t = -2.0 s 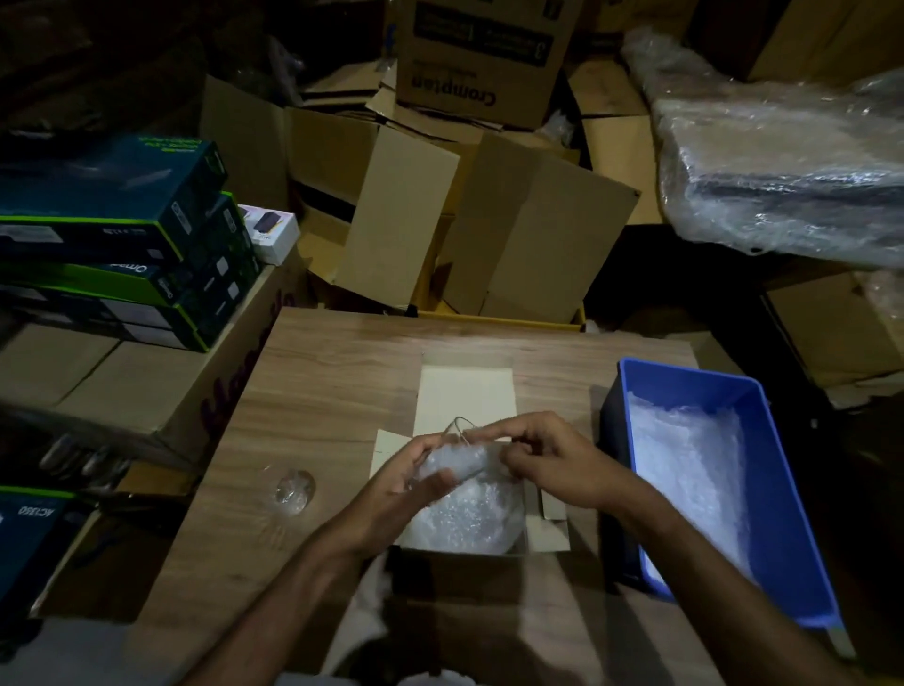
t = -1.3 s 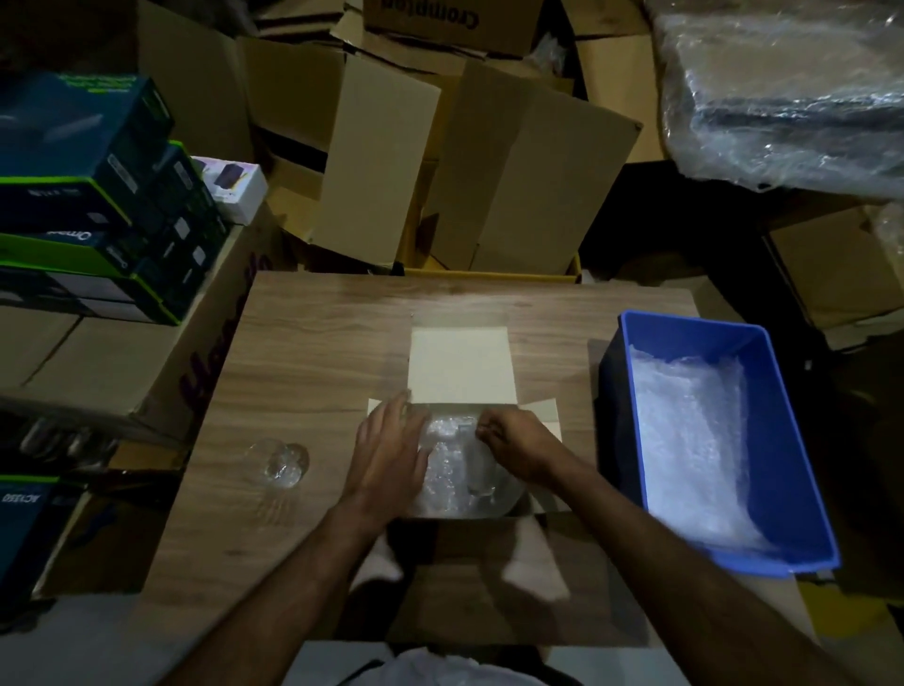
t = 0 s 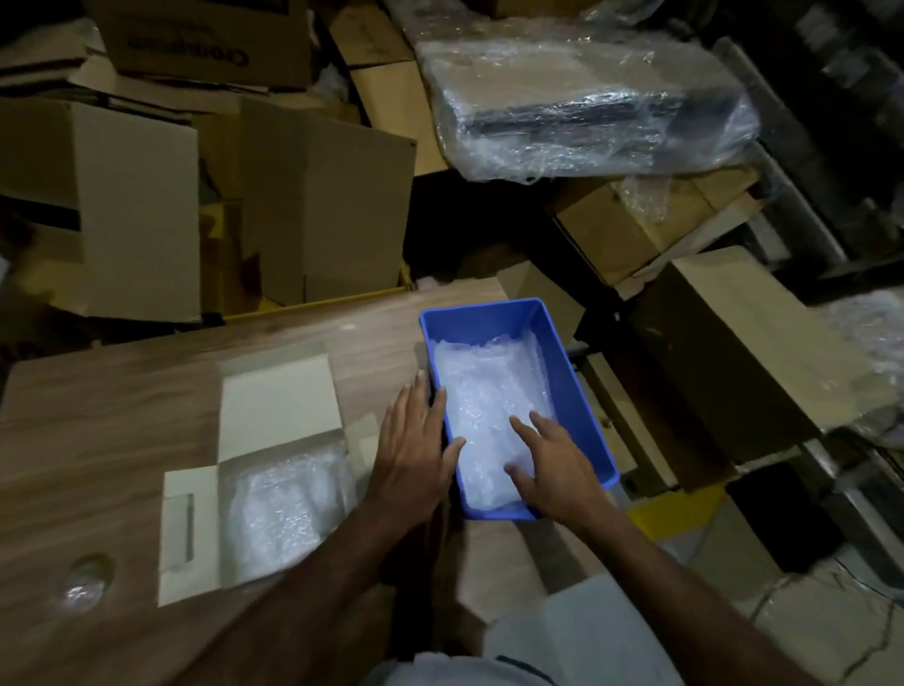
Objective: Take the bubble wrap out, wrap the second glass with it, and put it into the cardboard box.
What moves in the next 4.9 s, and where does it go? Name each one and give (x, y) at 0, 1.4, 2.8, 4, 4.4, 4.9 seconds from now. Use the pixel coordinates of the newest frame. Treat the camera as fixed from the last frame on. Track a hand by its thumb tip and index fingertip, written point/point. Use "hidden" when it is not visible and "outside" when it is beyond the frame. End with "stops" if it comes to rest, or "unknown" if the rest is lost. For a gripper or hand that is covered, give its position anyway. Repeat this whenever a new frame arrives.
bubble wrap sheet: (492, 410) (514, 412) (388, 466) (244, 516) (243, 503) (242, 524)
left hand: (456, 442)/(436, 400) (489, 458)/(497, 387) (312, 445)/(318, 417) (186, 535)/(173, 478) (147, 499)/(163, 478) (189, 531)/(213, 495)
right hand: (506, 464)/(516, 413) (534, 419)/(527, 412) (442, 432)/(423, 385) (317, 487)/(312, 443) (313, 430)/(307, 417) (265, 418)/(233, 428)

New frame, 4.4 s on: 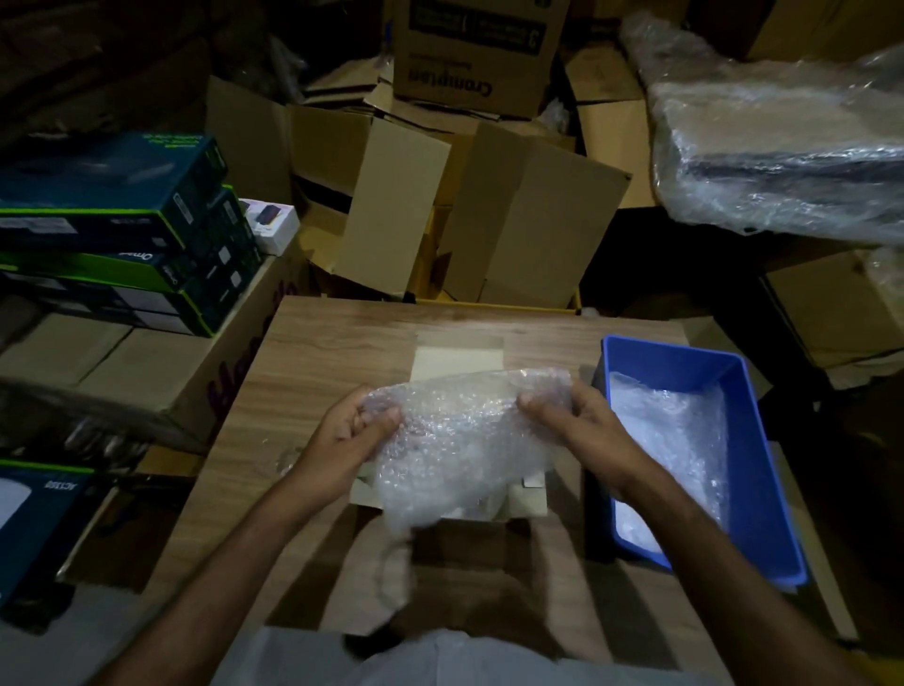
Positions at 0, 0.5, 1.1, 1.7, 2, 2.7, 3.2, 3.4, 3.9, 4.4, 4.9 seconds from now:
clear drinking glass: (281, 460) (281, 460) (281, 460) (281, 460) (281, 460) (281, 460) (281, 460) (281, 460) (281, 460) (274, 466) (304, 470)
bubble wrap sheet: (459, 441) (465, 454) (457, 452) (456, 469) (448, 474) (440, 469) (422, 474) (415, 482) (359, 479) (297, 451) (278, 447)
left hand: (395, 412)/(404, 402) (428, 445)/(438, 427) (426, 496)/(421, 423) (413, 454)/(423, 442) (407, 472)/(406, 445) (421, 474)/(416, 416) (405, 491)/(406, 469) (384, 469)/(399, 463) (323, 471)/(338, 460) (272, 472)/(245, 442) (296, 476)/(282, 441)
right hand: (526, 403)/(517, 392) (507, 378)/(469, 380) (485, 486)/(498, 396) (486, 437)/(484, 422) (483, 454)/(477, 428) (470, 475)/(495, 428) (441, 481)/(433, 463) (434, 458)/(428, 455) (388, 469)/(367, 465) (321, 450)/(311, 443) (300, 444)/(281, 431)

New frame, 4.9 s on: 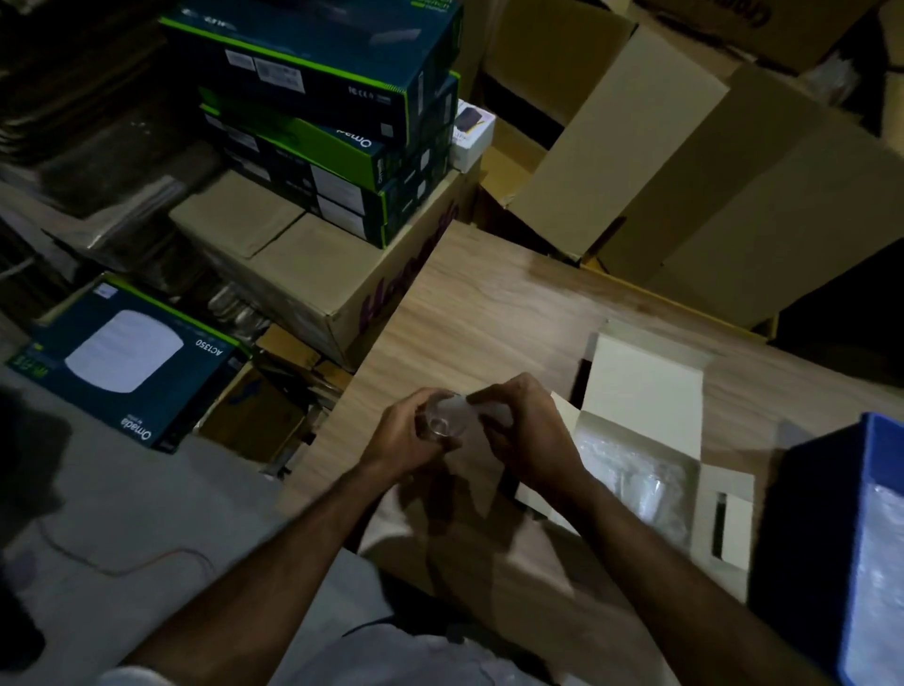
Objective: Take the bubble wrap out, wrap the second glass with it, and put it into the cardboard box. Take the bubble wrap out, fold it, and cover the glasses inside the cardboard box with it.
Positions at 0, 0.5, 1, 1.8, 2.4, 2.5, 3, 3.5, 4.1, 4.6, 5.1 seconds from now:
clear drinking glass: (438, 420) (484, 423) (569, 447) (595, 477) (594, 475) (596, 476) (613, 485) (624, 499) stops
bubble wrap sheet: (463, 416) (509, 422) (600, 461) (614, 500) hidden hidden hidden hidden hidden hidden hidden
bubble wrap sheet: (879, 594) (879, 594) (879, 594) (879, 594) (879, 594) (879, 594) (879, 594) (879, 594) (884, 583) outside outside
left hand: (460, 444)/(449, 398) (509, 445)/(495, 395) (604, 491)/(602, 427) (604, 505)/(616, 475) (579, 506)/(604, 485) (586, 498)/(610, 480) (628, 520)/(637, 472) (856, 593)/(846, 538) (876, 580)/(877, 525) (874, 586)/(903, 526) outside
right hand: (488, 421)/(471, 399) (522, 436)/(519, 409) (624, 473)/(626, 457) (624, 510)/(632, 509) (648, 511)/(654, 461) (648, 510)/(654, 462) (687, 513)/(702, 466) outside (869, 631)/(847, 609) outside outside

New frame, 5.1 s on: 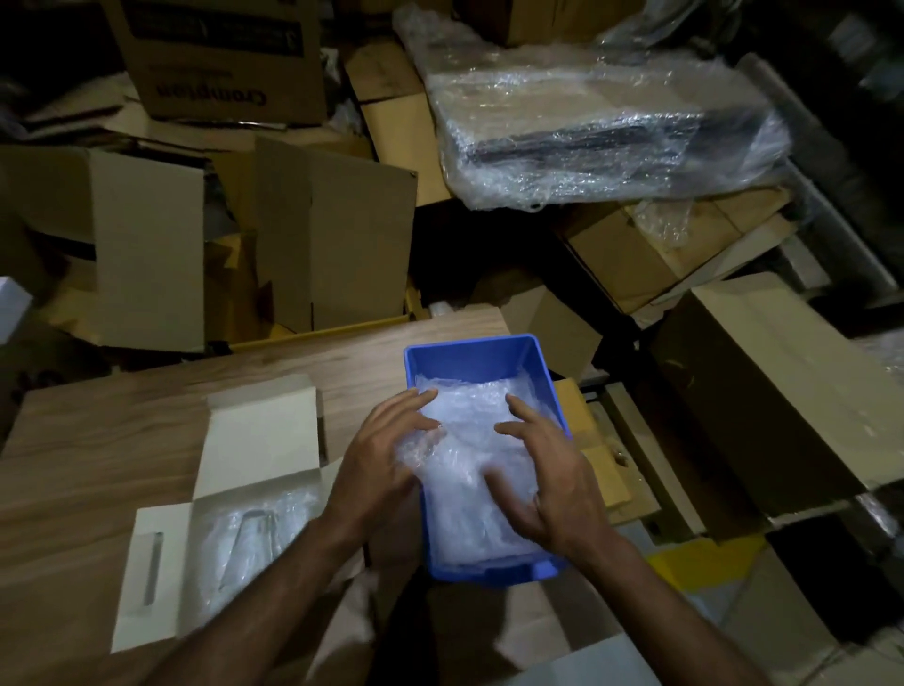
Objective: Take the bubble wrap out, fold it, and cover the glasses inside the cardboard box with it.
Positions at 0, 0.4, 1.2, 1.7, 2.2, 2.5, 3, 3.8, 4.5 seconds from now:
bubble wrap sheet: (466, 460) (329, 477) (212, 538) (210, 549) (206, 563) (191, 580) (206, 580) (202, 601) (221, 627)
left hand: (437, 444)/(437, 423) (288, 476)/(293, 445) (91, 507)/(114, 509) (94, 574)/(107, 512) (81, 630)/(67, 630) (146, 604)/(185, 553) (154, 565)/(146, 544) (151, 574)/(155, 546) (152, 625)/(188, 586)
right hand: (487, 465)/(498, 424) (398, 479)/(370, 433) (285, 492)/(327, 436) (300, 531)/(297, 477) (259, 521)/(276, 510) (196, 455)/(193, 469) (236, 544)/(243, 535) (236, 538)/(244, 525) (257, 573)/(250, 574)

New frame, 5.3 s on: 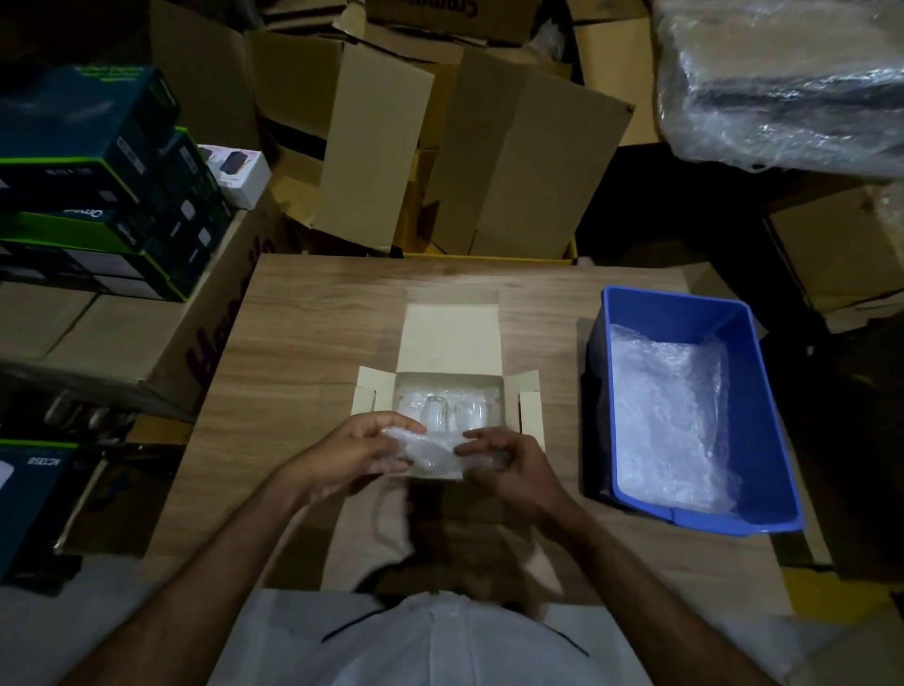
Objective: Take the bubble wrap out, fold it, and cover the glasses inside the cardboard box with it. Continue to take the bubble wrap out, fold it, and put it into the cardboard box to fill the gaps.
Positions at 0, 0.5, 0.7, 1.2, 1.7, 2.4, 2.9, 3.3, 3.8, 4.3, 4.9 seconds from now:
bubble wrap sheet: (438, 451) (405, 424) (404, 429) (405, 427) (408, 432) (414, 425) stops
bubble wrap sheet: (670, 419) (670, 419) (670, 419) (670, 419) (670, 419) (670, 419) (670, 419) (678, 406) (726, 404) (693, 388) (526, 403)
left hand: (404, 448)/(421, 436) (397, 391)/(418, 385) (402, 398)/(417, 394) (402, 472)/(404, 413) (413, 448)/(412, 391) (570, 426)/(568, 384) (635, 418)/(625, 381) (628, 413)/(637, 367) (642, 450)/(672, 361) (605, 364)/(640, 346) (453, 388)/(472, 357)
right hand: (466, 466)/(462, 452) (404, 453)/(413, 438) (406, 453)/(403, 445) (432, 446)/(431, 419) (438, 450)/(433, 423) (632, 417)/(639, 382) (670, 485)/(654, 429) (670, 446)/(656, 443) (721, 409)/(715, 399) (670, 455)/(699, 371) (558, 389)/(570, 408)

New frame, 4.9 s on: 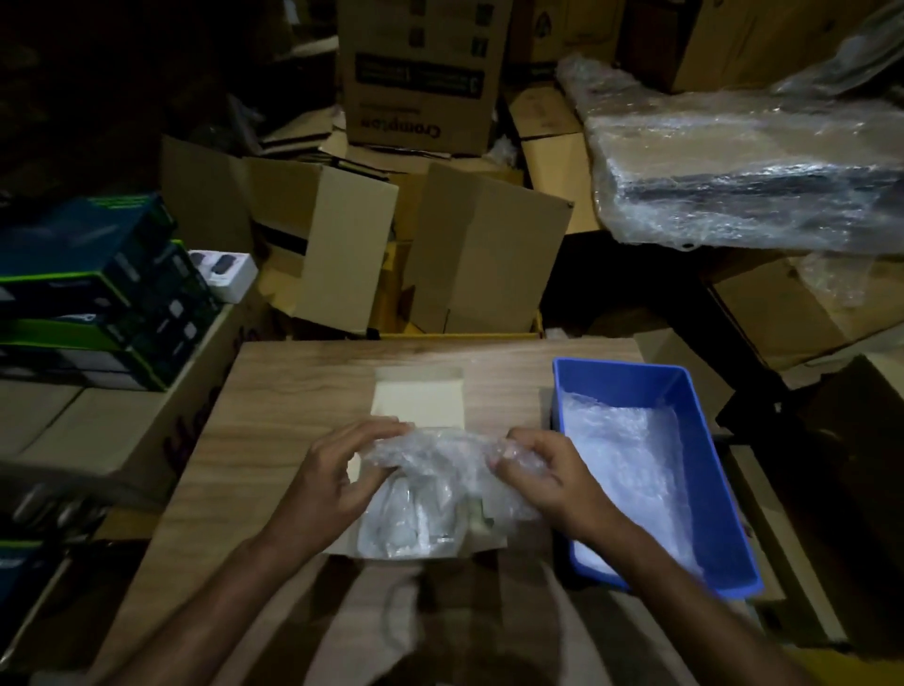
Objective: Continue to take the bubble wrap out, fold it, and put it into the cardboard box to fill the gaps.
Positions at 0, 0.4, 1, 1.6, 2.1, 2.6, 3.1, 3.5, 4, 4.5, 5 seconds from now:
bubble wrap sheet: (449, 474) (418, 491) (404, 492) (426, 480) (420, 475) (404, 504) (406, 519) (396, 554) (389, 538) (398, 523) (427, 484)
left hand: (395, 463)/(411, 432) (358, 429)/(373, 458) (335, 462)/(337, 421) (351, 493)/(344, 500) (394, 453)/(396, 447) (392, 526)/(397, 478) (371, 481)/(383, 465) (374, 510)/(384, 501) (369, 528)/(372, 520) (382, 519)/(390, 512) (412, 464)/(433, 466)
right hand: (491, 459)/(505, 476) (467, 462)/(450, 466) (479, 472)/(477, 451) (487, 464)/(492, 466) (490, 429)/(443, 450) (438, 523)/(435, 457) (441, 491)/(448, 467) (440, 511)/(430, 510) (429, 512)/(423, 510) (431, 521)/(437, 501) (440, 526)/(434, 513)

